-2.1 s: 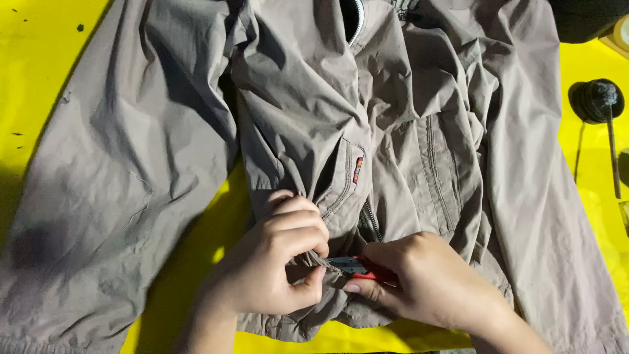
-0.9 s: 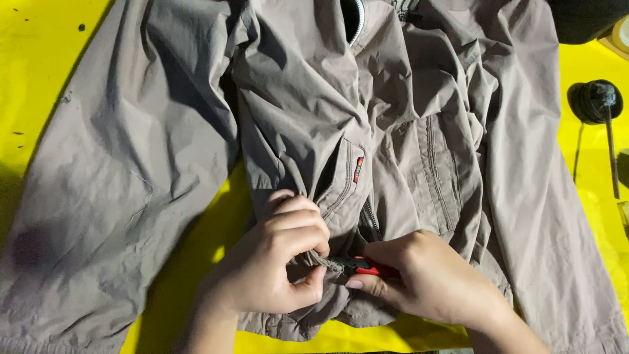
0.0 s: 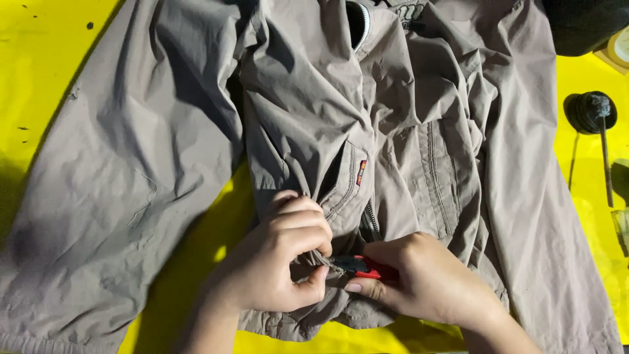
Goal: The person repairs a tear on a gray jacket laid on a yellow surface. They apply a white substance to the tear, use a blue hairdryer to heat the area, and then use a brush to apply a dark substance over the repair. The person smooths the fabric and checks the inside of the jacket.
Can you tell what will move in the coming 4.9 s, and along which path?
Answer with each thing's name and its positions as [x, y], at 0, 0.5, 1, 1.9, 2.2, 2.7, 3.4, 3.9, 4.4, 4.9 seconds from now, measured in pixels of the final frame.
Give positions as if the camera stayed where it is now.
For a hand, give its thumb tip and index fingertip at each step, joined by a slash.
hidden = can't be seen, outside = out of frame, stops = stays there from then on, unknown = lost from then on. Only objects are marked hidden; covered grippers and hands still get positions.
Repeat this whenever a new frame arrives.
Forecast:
gray zip jacket: [336, 152] [338, 152] [370, 154] [386, 135] [377, 139] [376, 154] [384, 164] [391, 169] [357, 155] [350, 151]
red thread snips: [364, 266] [365, 266] [429, 266] outside [628, 253] stops
swab brush with dark tip: [604, 149] [604, 149] [604, 149] [604, 149] [604, 149] [604, 149] [621, 142] outside [369, 227] [374, 261]
left hand: [321, 269]/[319, 261] [321, 266]/[319, 258] [325, 281]/[324, 271] [330, 203]/[299, 174] [309, 226]/[284, 226] [357, 229]/[310, 213] [371, 196]/[372, 198] [281, 128]/[352, 111] [205, 171]/[326, 168] [208, 175]/[318, 145]
right hand: [345, 291]/[382, 282] [347, 283]/[383, 279] [396, 274]/[430, 276] [603, 233]/[604, 235] [617, 225]/outside [598, 185]/outside outside outside [452, 310]/[450, 281] [452, 344]/[433, 326]

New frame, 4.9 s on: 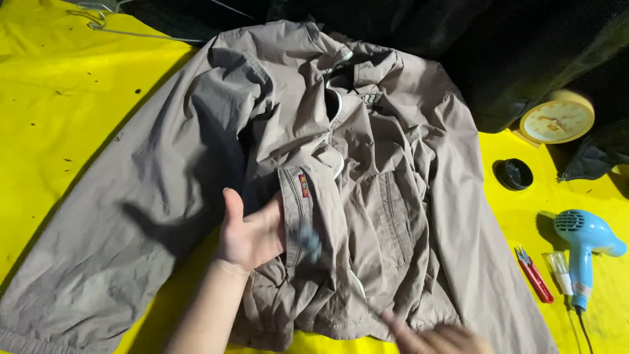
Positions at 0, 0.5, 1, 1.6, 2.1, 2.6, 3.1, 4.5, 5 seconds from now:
swab brush with dark tip: [344, 276] [335, 285] [355, 263] [263, 192] [268, 217] [272, 211] [270, 254] [549, 189] [509, 202]
left hand: [225, 193]/[303, 180] [278, 190]/[313, 190] [261, 206]/[258, 200] [252, 221]/[258, 196] [226, 262]/[261, 218] [249, 241]/[254, 218] [233, 302]/[275, 252] unknown
right hand: [401, 337]/[384, 316] [388, 336]/[370, 309] [410, 325]/[401, 301] [315, 200]/[337, 161] [326, 176]/[314, 172] [328, 177]/[315, 177] [324, 179]/[316, 188] [570, 226]/[562, 221] [585, 265]/[584, 262]

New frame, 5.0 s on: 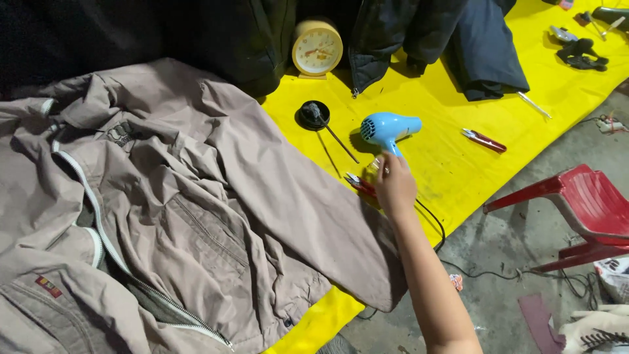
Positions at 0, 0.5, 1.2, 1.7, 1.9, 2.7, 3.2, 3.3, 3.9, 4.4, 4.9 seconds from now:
gray zip jacket: [133, 216] [133, 216] [133, 216] [133, 216] [133, 216] [124, 245] [117, 244] [118, 244] [105, 247] [118, 239] [110, 245]
small clear spray bottle: [378, 166] [345, 167] [84, 331] [49, 337] [35, 346] hidden hidden hidden hidden hidden hidden
right hand: [378, 159]/[380, 155] [345, 182]/[347, 166] [55, 314]/outside [124, 268]/[114, 275] [115, 277]/[113, 280] [66, 274]/[89, 287] [51, 276]/[49, 283] [51, 275]/[50, 283] [44, 278]/[56, 288] [59, 270]/[64, 271] [49, 272]/[54, 278]

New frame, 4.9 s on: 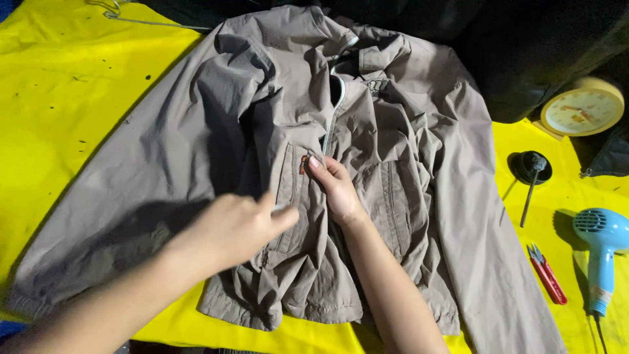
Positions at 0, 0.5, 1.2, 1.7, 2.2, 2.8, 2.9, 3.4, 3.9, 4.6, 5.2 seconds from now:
small clear spray bottle: hidden hidden [281, 228] [297, 154] [292, 176] [286, 202] [281, 167] [286, 172] [316, 222] [569, 228] [556, 221]
left hand: [274, 219]/[286, 215] [279, 197]/[296, 191] [273, 234]/[285, 233] [299, 164]/[310, 158] [292, 197]/[301, 196] [285, 210]/[299, 202] [285, 178]/[297, 171] [288, 179]/[297, 176] [331, 219]/[318, 152] [261, 174]/[251, 183] [279, 189]/[270, 189]
right hand: [308, 157]/[302, 162] [311, 155]/[305, 166] [321, 158]/[313, 169] [319, 152]/[307, 161] [316, 155]/[306, 167] [314, 152]/[304, 165] [315, 151]/[305, 163] [311, 151]/[300, 159] [372, 217]/[334, 189] [595, 221]/[586, 235] [621, 241]/outside

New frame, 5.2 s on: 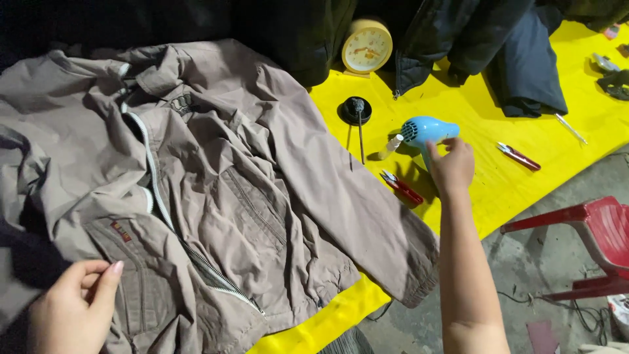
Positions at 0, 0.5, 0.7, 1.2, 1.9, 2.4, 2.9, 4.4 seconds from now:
gray zip jacket: [167, 192] [167, 192] [161, 208] [168, 207] [152, 202] [139, 206] [146, 205] [162, 214]
blue hair dryer: [429, 134] [462, 126] [438, 123] [337, 110] [235, 201] [223, 188] [246, 247] [420, 168]
left hand: [118, 267]/[110, 273] [84, 264]/[82, 270] [80, 246]/[65, 250] [105, 234]/[107, 257] [76, 243]/[74, 278] [65, 248]/[66, 280] [68, 246]/[61, 282] [106, 244]/[75, 278]
right hand: [426, 141]/[441, 144] [456, 152]/[462, 165] unknown

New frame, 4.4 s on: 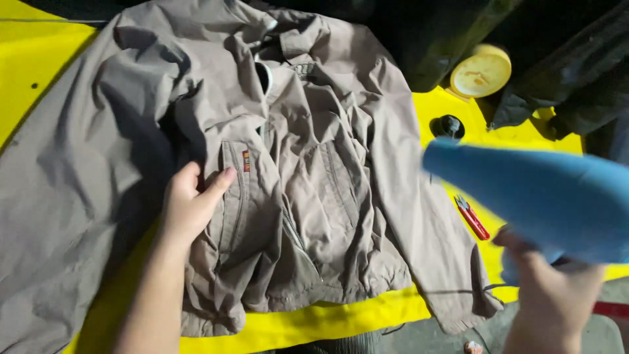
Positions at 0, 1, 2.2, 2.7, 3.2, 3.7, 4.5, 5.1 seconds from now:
gray zip jacket: [265, 162] [265, 157] [260, 163] [259, 166] [258, 165] [249, 177] [262, 177] [247, 177]
blue hair dryer: [545, 205] [514, 181] [506, 187] stops
left hand: [232, 170]/[200, 189] [221, 175]/[212, 187] [221, 108]/[201, 135] [163, 111]/[134, 115] [165, 343]/[151, 318] outside [133, 131]/[127, 132] [133, 134]/[116, 155]
right hand: [514, 247]/[517, 234] [502, 195]/[512, 205] [227, 310]/[207, 284] outside/[170, 321] [259, 315]/[258, 260] [276, 312]/[256, 290] [354, 306]/[343, 302] [300, 333]/[295, 320]

